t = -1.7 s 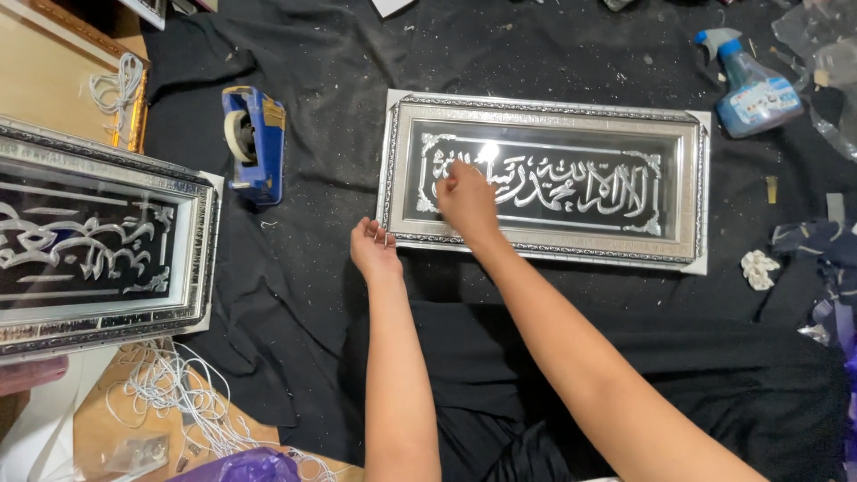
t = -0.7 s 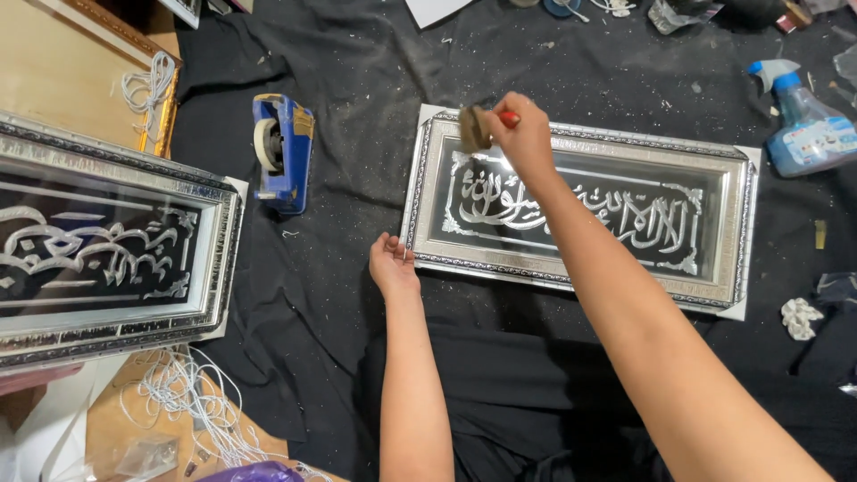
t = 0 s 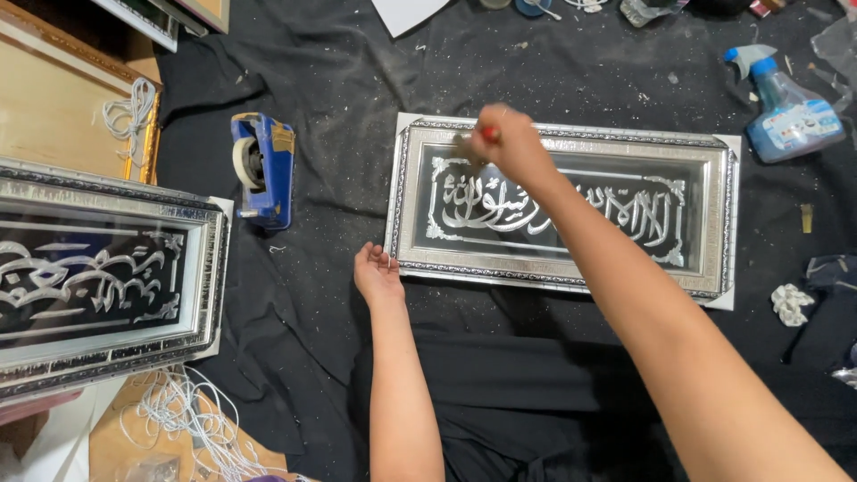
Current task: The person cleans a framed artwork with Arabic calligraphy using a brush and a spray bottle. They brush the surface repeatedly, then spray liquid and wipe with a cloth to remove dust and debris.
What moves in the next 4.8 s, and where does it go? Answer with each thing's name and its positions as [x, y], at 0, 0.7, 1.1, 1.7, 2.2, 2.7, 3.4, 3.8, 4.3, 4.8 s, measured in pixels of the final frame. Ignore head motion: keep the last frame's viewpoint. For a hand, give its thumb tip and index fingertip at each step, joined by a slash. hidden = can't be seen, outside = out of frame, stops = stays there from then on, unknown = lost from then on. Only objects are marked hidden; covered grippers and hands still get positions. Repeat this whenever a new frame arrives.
red-handled paintbrush: [477, 142] [587, 115] [629, 112] [610, 225] [684, 164] [752, 140] [732, 159] [750, 138] [669, 168] [480, 169]
left hand: [367, 247]/[370, 246] [369, 248]/[371, 245] [366, 248]/[370, 246] [380, 248]/[382, 244] [527, 259]/[536, 259] [510, 247]/[522, 250] [509, 245]/[519, 247] [502, 245]/[516, 248] [507, 241]/[520, 241] [510, 237]/[522, 238]
right hand: [473, 139]/[479, 138] [570, 125]/[582, 125] [619, 115]/[629, 112] [618, 225]/[614, 212] [686, 164]/[688, 150] [753, 151]/[760, 148] [745, 164]/[740, 164] [740, 148]/[754, 136] [667, 177]/[668, 166] [477, 168]/[477, 161]

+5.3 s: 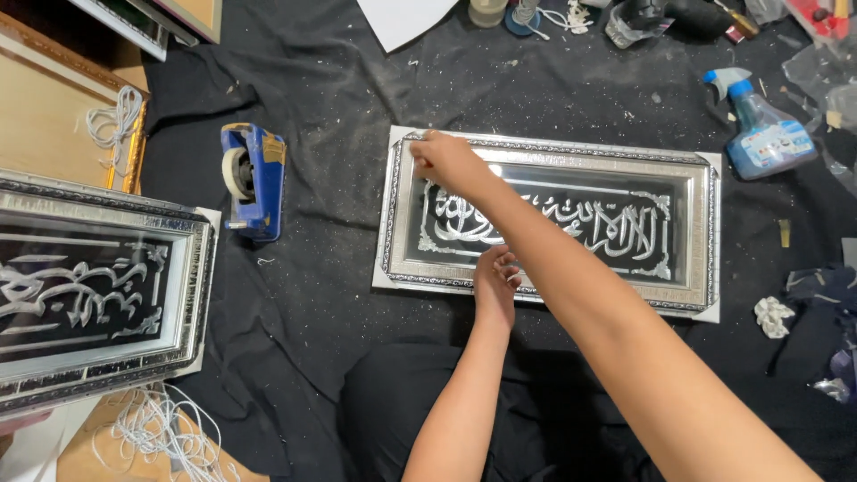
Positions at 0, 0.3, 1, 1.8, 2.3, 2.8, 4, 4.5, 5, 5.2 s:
red-handled paintbrush: [423, 166] [429, 164] [445, 176] [462, 108] [699, 173] [581, 195] [569, 223] [681, 251] [516, 234] [425, 224]
left hand: [497, 249]/[506, 249] [496, 247]/[505, 246] [402, 246]/[410, 245] [412, 242]/[421, 242] [428, 244]/[434, 241] [384, 261]/[391, 261] [362, 254]/[371, 252] [360, 258]/[371, 253] [354, 257]/[363, 256] [341, 262]/[351, 260]
right hand: [421, 174]/[417, 166] [427, 173]/[429, 165] [453, 160]/[453, 165] [464, 110]/[467, 112] [706, 189]/[699, 176] [576, 201]/[576, 193] [583, 201]/[593, 193] [669, 238]/[682, 237] [491, 219]/[501, 208] [402, 212]/[415, 201]

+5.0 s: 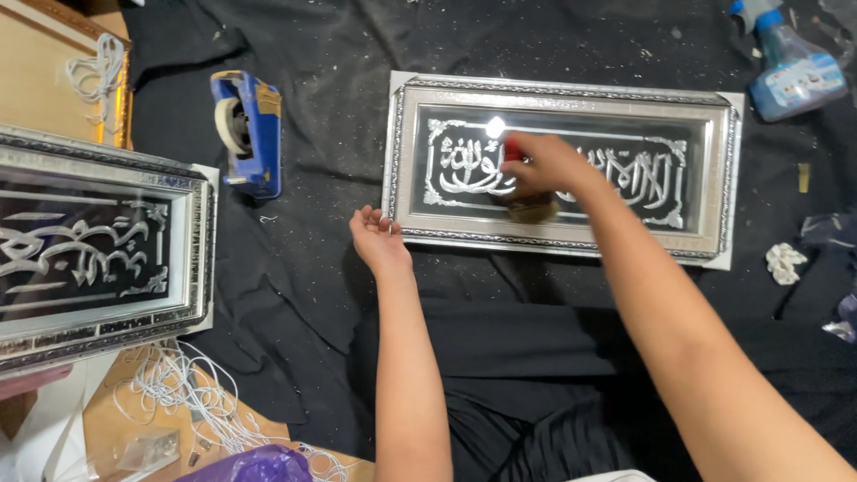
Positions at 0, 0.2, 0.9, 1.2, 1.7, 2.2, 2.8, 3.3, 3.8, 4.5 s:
red-handled paintbrush: [525, 183] [430, 175] [418, 176] [487, 152] [709, 207] [717, 163] [765, 105] [560, 119] [434, 135] [527, 192]
left hand: [358, 212]/[367, 211] [345, 217]/[355, 215] [342, 217]/[352, 216] [341, 220]/[352, 219] [343, 217]/[352, 218] [343, 220]/[352, 214] [340, 223]/[348, 217] [340, 211]/[351, 210] [343, 213]/[353, 212] [342, 218]/[352, 218]
right hand: [499, 168]/[509, 157] [406, 163]/[419, 151] [399, 175]/[406, 162] [485, 143]/[499, 134] [694, 174]/[705, 173] [724, 125]/[719, 136] [787, 83]/[782, 99] [550, 112]/[561, 105] [442, 106]/[447, 117] [517, 198]/[519, 201]

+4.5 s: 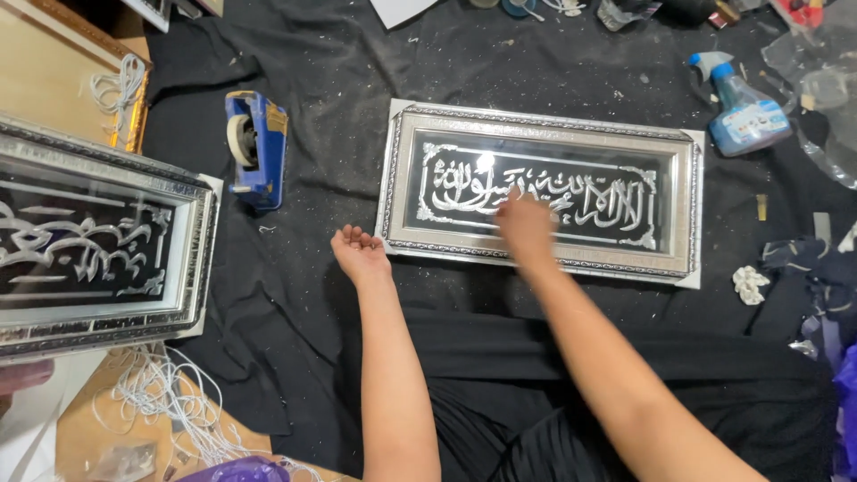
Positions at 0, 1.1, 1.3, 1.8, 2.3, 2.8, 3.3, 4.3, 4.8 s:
red-handled paintbrush: [512, 210] [458, 206] [559, 214] [688, 169] [673, 137] [414, 120] [398, 119] [487, 92] [697, 117]
right hand: [503, 216]/[505, 219] [471, 190]/[470, 195] [564, 201]/[571, 197] [708, 152]/[709, 162] [673, 123]/[684, 128] [399, 107]/[411, 106] [394, 108]/[404, 108] [504, 57]/[510, 68] [732, 86]/[734, 101]

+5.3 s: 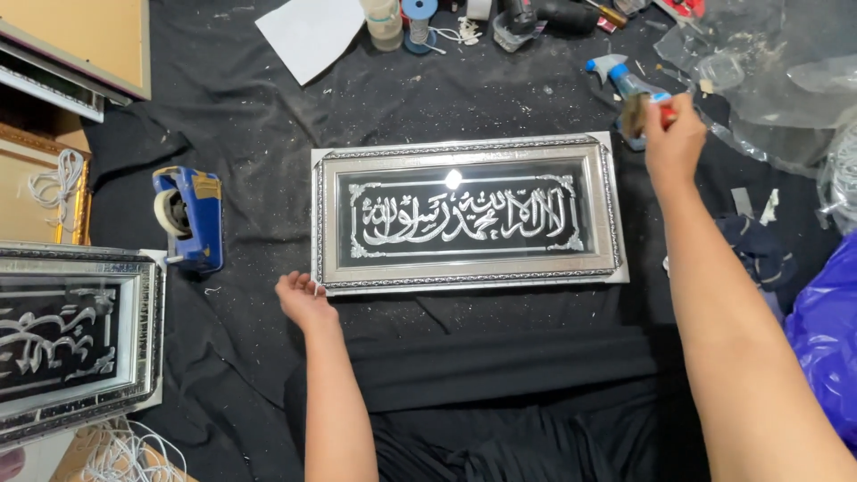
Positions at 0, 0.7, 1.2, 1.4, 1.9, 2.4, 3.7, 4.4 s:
red-handled paintbrush: [645, 115] [640, 184] [663, 228] [668, 241] [633, 284] [559, 295] [399, 291] [692, 261]
left hand: [285, 279]/[295, 274] [455, 297]/[459, 302] [449, 289]/[455, 289] [448, 288]/[459, 286] [452, 284]/[460, 282] [348, 280]/[356, 275] [261, 311]/[265, 307] [364, 275]/[367, 267]
right hand: [652, 101]/[659, 113] [648, 174]/[654, 175] [670, 217]/[676, 220] [681, 227]/[685, 233] [628, 272]/[631, 274] [557, 286]/[565, 289] [405, 288]/[410, 282] [697, 256]/[704, 261]

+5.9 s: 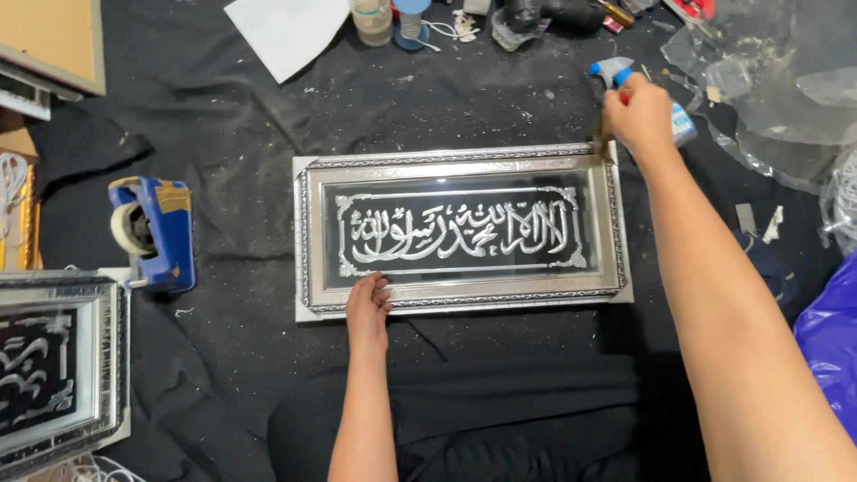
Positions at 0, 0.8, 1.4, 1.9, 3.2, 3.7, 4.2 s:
red-handled paintbrush: [609, 123] [321, 138] [272, 165] [274, 270] [588, 166] [296, 190] [489, 196]
left hand: [369, 279]/[379, 275] [378, 274]/[387, 268] [380, 272]/[390, 266] [387, 271]/[396, 263] [369, 276]/[378, 271] stops
right hand: [612, 92]/[623, 103] [311, 107]/[326, 116] [262, 165]/[270, 157] [261, 261]/[268, 258] [591, 142]/[598, 144] [298, 175]/[310, 178] [499, 178]/[506, 175]

